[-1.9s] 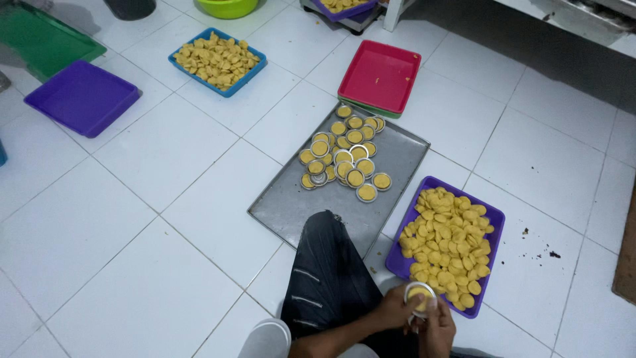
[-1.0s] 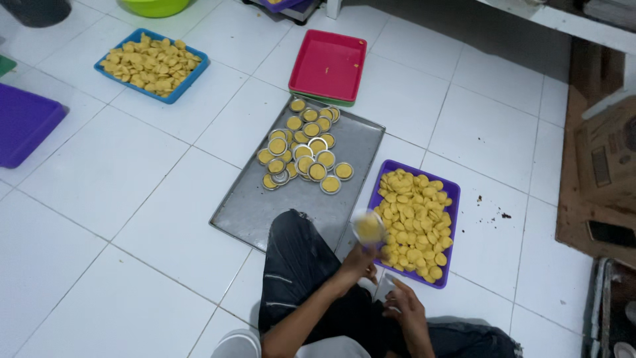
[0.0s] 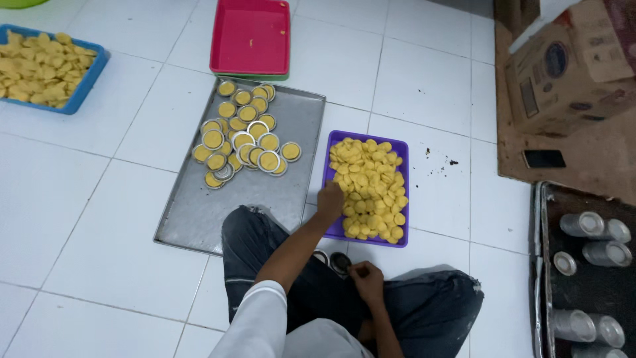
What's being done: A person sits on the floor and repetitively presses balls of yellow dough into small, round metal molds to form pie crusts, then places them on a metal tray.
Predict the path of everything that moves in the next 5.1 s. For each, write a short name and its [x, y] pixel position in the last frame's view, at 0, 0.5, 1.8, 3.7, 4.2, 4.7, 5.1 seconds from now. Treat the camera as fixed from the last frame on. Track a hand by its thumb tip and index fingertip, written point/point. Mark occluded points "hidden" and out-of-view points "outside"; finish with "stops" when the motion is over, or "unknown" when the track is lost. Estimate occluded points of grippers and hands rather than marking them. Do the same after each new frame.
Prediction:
round metal pie mold: [341, 264] [363, 266] [365, 243] [274, 161] stops
left hand: [341, 202]/[338, 188] [358, 233]/[351, 227] [362, 277]/[361, 254] [341, 213]/[336, 207] [345, 214]/[339, 211] [353, 211]/[341, 211] [336, 210]/[334, 208]
right hand: [348, 270]/[349, 270] [374, 263]/[374, 258] [382, 271]/[371, 267] [586, 240]/[582, 236] unknown

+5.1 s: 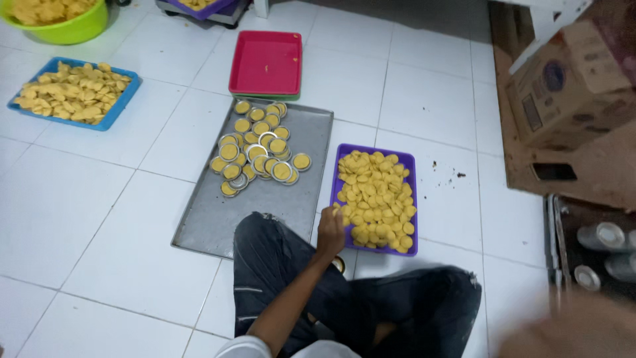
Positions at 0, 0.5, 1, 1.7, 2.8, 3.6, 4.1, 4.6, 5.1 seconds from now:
round metal pie mold: hidden [370, 264] [367, 267] [289, 165] [289, 165] [289, 165] [289, 165] hidden hidden
round metal pie mold: hidden hidden hidden [349, 270] [361, 256] [366, 258] [294, 162] stops
yellow dough ball: [337, 209] [371, 268] [367, 267] [289, 166] [289, 166] [289, 166] hidden hidden hidden
yellow dough ball: hidden hidden hidden hidden [354, 242] [366, 259] [294, 162] stops
left hand: [342, 214]/[340, 214] [377, 267]/[374, 270] [373, 269]/[371, 266] [349, 254]/[353, 246] [357, 247]/[356, 241] [359, 255]/[361, 269] [341, 242]/[341, 250] [351, 220]/[350, 220] [353, 222]/[341, 214]
right hand: [445, 246]/[451, 240] [385, 259]/[380, 260] [379, 265]/[371, 268] [342, 270]/[354, 267] [368, 255]/[366, 249] [361, 261]/[361, 254] [336, 265]/[350, 263] [348, 271]/[351, 257] [353, 266]/[353, 261]

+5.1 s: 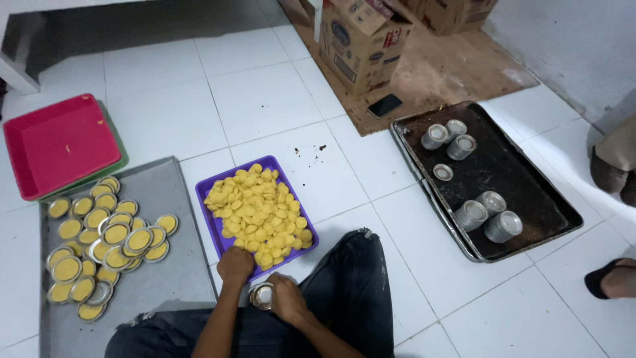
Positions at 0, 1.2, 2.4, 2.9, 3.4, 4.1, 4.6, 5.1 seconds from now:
round metal pie mold: [264, 295] [276, 279] [271, 288] [268, 287] [131, 245] stops
round metal pie mold: hidden hidden hidden hidden [264, 297] [273, 284] stops
yellow dough ball: hidden hidden hidden hidden hidden [262, 277] [276, 285] [274, 285]
left hand: [248, 253]/[235, 251] [283, 279]/[272, 278] [280, 293]/[278, 280] [256, 280]/[267, 279] [253, 255]/[243, 248] [275, 277]/[264, 277] [281, 288]/[279, 279] [276, 279]/[272, 278]
right hand: [269, 295]/[267, 290] [283, 268]/[279, 274] [274, 281]/[273, 280] [272, 287]/[273, 286] [265, 288]/[271, 284] [283, 270]/[278, 270] stops

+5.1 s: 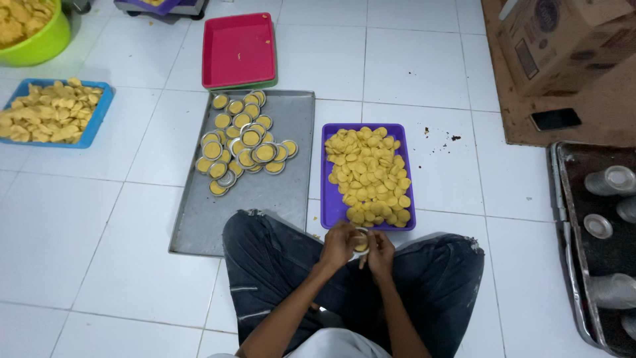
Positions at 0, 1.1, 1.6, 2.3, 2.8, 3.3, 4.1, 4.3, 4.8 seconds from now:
round metal pie mold: [359, 242] [354, 244] [258, 158] [258, 158] [258, 158] [258, 158] [258, 158] hidden hidden
round metal pie mold: hidden hidden [344, 247] [337, 246] [358, 237] [362, 240] [338, 214] [261, 162] [261, 162]
yellow dough ball: [360, 244] [355, 243] [258, 158] [258, 158] [258, 158] [258, 158] [258, 158] hidden hidden
left hand: [364, 239]/[361, 236] [353, 246]/[350, 236] [343, 202]/[335, 195] [348, 196]/[339, 191] [371, 240]/[355, 230] [366, 242]/[369, 243] [333, 217]/[338, 220] [305, 202]/[319, 211] [327, 227]/[323, 239]
right hand: [370, 234]/[365, 234] [366, 236]/[360, 242] [345, 249]/[355, 242] [343, 243]/[349, 247] [372, 233]/[368, 233] [365, 237]/[366, 235] [375, 249]/[367, 233] [442, 262]/[434, 242] [629, 305]/[612, 313]

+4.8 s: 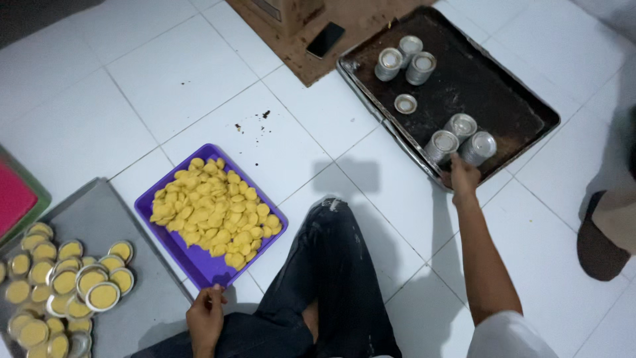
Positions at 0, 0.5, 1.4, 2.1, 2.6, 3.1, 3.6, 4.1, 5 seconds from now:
stack of metal pie molds: [441, 146] [436, 146] [240, 273] [244, 289] [241, 299] stops
round metal pie mold: hidden hidden hidden hidden [252, 281] [256, 275] [244, 280] [248, 282] [84, 336]
yellow dough ball: hidden hidden hidden hidden hidden [205, 256] [248, 282] [248, 283] [84, 336]
left hand: [217, 293]/[224, 304] [224, 295]/[225, 299] [189, 295]/[207, 293] [221, 268]/[224, 264] [225, 255]/[215, 253] [197, 261]/[203, 260] [250, 281]/[238, 281] [245, 282]/[254, 285] [219, 254]/[210, 262]
right hand: [452, 154]/[450, 165] [435, 141]/[456, 154] [238, 274]/[251, 255] [249, 281]/[245, 273] [249, 282]/[252, 267] [267, 268]/[261, 262] [256, 268]/[251, 272] [250, 280]/[246, 270] [258, 292]/[241, 287]

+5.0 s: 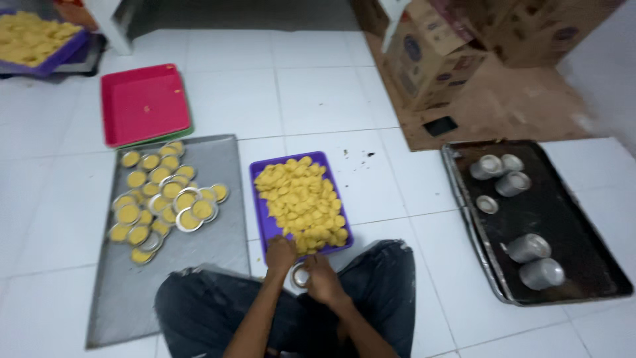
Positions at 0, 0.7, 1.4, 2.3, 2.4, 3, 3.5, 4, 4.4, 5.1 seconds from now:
round metal pie mold: hidden [318, 273] [322, 262] [185, 202] stops
round metal pie mold: hidden hidden hidden hidden hidden [316, 272] [319, 261] [331, 260] [330, 263] [200, 212]
left hand: [294, 235]/[281, 238] [291, 222]/[280, 223] [323, 260]/[326, 265] [314, 241]/[293, 243] [313, 241]/[291, 242] [302, 244]/[296, 240] [316, 247]/[316, 249] [336, 253]/[335, 255] [328, 254]/[334, 273] [304, 240]/[298, 245]
right hand: [311, 282]/[301, 270] [318, 271]/[317, 263] [325, 259]/[325, 259] [309, 273]/[310, 258] [312, 270]/[315, 256] [322, 270]/[321, 264] [328, 250]/[325, 251] [334, 255]/[331, 253] [330, 265]/[327, 258] [317, 275]/[315, 258]

